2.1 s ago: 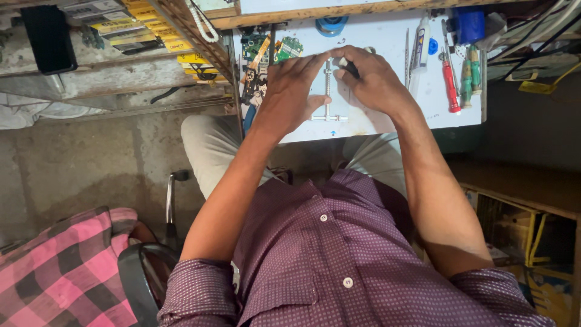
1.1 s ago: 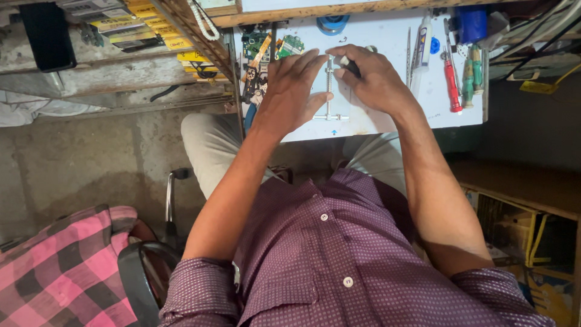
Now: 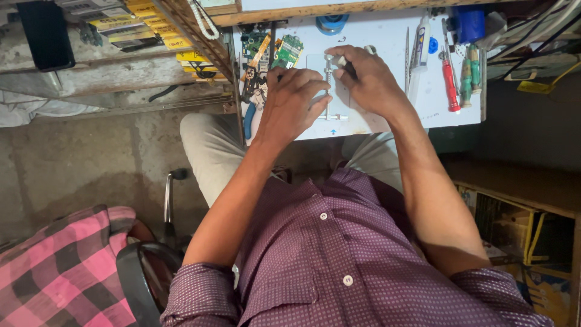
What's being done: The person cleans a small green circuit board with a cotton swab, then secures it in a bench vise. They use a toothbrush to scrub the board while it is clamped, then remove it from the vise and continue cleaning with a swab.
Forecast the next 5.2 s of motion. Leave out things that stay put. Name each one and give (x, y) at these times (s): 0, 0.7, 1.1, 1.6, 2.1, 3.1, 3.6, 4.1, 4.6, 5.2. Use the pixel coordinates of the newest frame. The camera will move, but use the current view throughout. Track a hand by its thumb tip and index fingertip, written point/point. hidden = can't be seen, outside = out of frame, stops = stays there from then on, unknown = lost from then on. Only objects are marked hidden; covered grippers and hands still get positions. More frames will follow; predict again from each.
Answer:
left hand: (328, 102)/(327, 89) (325, 133)/(333, 43) (328, 130)/(336, 43) (327, 126)/(331, 46) (324, 129)/(334, 51) (319, 128)/(331, 54) (319, 128)/(329, 51) (329, 118)/(329, 50) (329, 109)/(330, 50) (321, 118)/(321, 102)
right hand: (336, 74)/(330, 51) (337, 71)/(339, 52) (337, 72)/(340, 54) (336, 72)/(341, 52) (331, 72)/(338, 61) (331, 78)/(337, 63) (324, 100)/(333, 66) (323, 93)/(330, 65) stops

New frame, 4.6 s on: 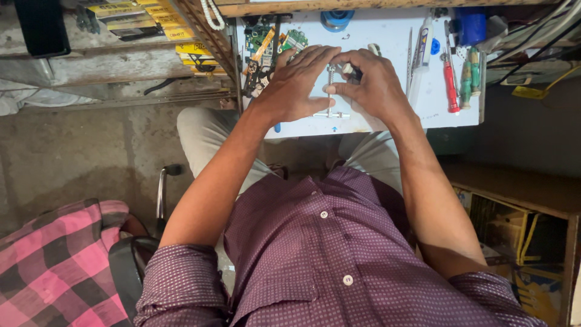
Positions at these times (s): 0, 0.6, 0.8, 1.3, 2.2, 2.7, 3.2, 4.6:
black-handled screwdriver: (353, 73) (353, 72) (353, 72) (353, 72) (354, 84) (355, 88) (358, 82) (374, 54)
left hand: (332, 107)/(335, 47) (324, 115)/(324, 99) (324, 126)/(324, 105) (324, 126)/(324, 109) (327, 126)/(331, 66) (327, 129)/(333, 57) (332, 115)/(334, 51) (331, 129)/(329, 41)
right hand: (327, 90)/(337, 61) (331, 89)/(333, 61) (332, 90)/(333, 61) (333, 89)/(333, 63) (339, 96)/(335, 67) (337, 99)/(336, 70) (347, 89)/(334, 66) (361, 58)/(387, 28)

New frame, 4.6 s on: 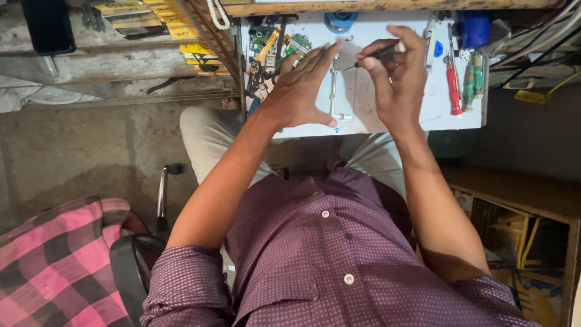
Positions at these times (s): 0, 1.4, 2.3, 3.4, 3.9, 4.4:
black-handled screwdriver: (379, 55) (352, 58) (351, 59) (450, 58) (448, 69) (448, 69)
left hand: (334, 130)/(334, 42) (332, 124)/(331, 46) (329, 124)/(329, 57) (334, 130)/(340, 47) (297, 85)/(284, 60) (295, 88)/(279, 65)
right hand: (366, 59)/(391, 30) (339, 59)/(353, 54) (342, 67)/(348, 56) (450, 78)/(446, 58) (343, 106)/(341, 79) (338, 100)/(334, 74)

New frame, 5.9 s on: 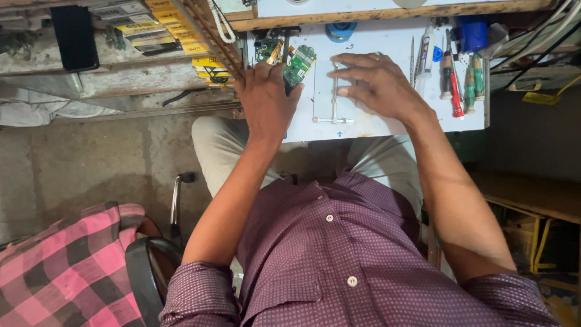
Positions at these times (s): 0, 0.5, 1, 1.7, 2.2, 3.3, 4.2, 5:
green circuit board: (298, 67) (299, 68) (299, 67) (301, 67) (301, 67) (325, 109) stops
left hand: (299, 89)/(282, 66) (300, 85)/(281, 65) (300, 83)/(282, 64) (299, 90)/(289, 66) (295, 89)/(287, 66) (311, 125)/(315, 105) (310, 122)/(319, 100) (313, 124)/(321, 101)
right hand: (340, 98)/(331, 77) (344, 105)/(332, 78) (341, 102)/(332, 67) (340, 102)/(333, 64) (341, 101)/(335, 59) (341, 96)/(334, 72) stops

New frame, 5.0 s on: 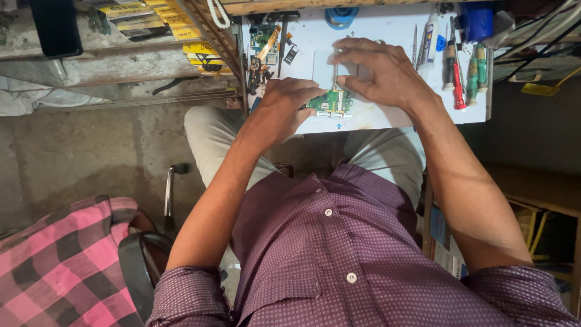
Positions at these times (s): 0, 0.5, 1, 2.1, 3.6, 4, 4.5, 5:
white and blue toothbrush: (383, 46) (383, 46) (383, 46) (383, 46) (383, 46) (383, 46) (399, 69) (386, 68)
left hand: (313, 116)/(322, 92) (315, 118)/(322, 101) (319, 121)/(323, 101) (317, 120)/(321, 100) (317, 125)/(320, 83) (285, 107)/(275, 86) (197, 117)/(200, 118) (205, 130)/(206, 128)
right hand: (341, 83)/(333, 61) (339, 84)/(333, 65) (342, 87)/(334, 68) (343, 66)/(333, 55) (387, 71)/(386, 59) (428, 115)/(432, 120) (416, 114)/(424, 102) (398, 95)/(400, 78)

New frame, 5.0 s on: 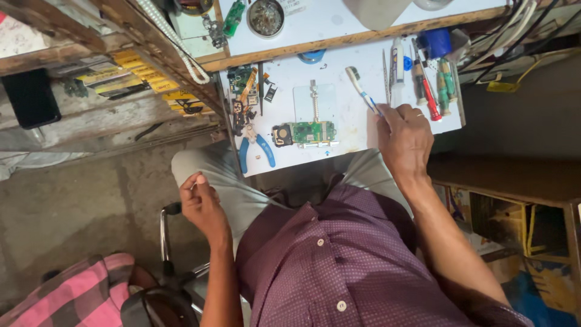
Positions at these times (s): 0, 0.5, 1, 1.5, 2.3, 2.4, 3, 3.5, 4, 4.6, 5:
labeled flux syringe: (399, 71) (399, 71) (410, 64) (401, 131) (365, 145) (363, 147) (358, 156) (368, 156) (356, 160) (352, 157) (351, 157)
left hand: (201, 178)/(202, 176) (204, 179)/(204, 176) (242, 171)/(235, 165) (319, 154)/(321, 142) (350, 136)/(352, 133) (351, 139)/(353, 136) (350, 151)/(353, 151) (312, 155)/(299, 123) (310, 153)/(308, 122) (309, 154)/(311, 129) (308, 153)/(309, 130)
right hand: (381, 119)/(381, 104) (395, 84)/(404, 67) (410, 78)/(417, 63) (414, 137)/(409, 124) (396, 170)/(384, 144) (391, 169)/(382, 147) (381, 171)/(376, 160) (388, 170)/(388, 157) (373, 169)/(371, 157) (368, 167)/(366, 156) (367, 167)/(364, 157)

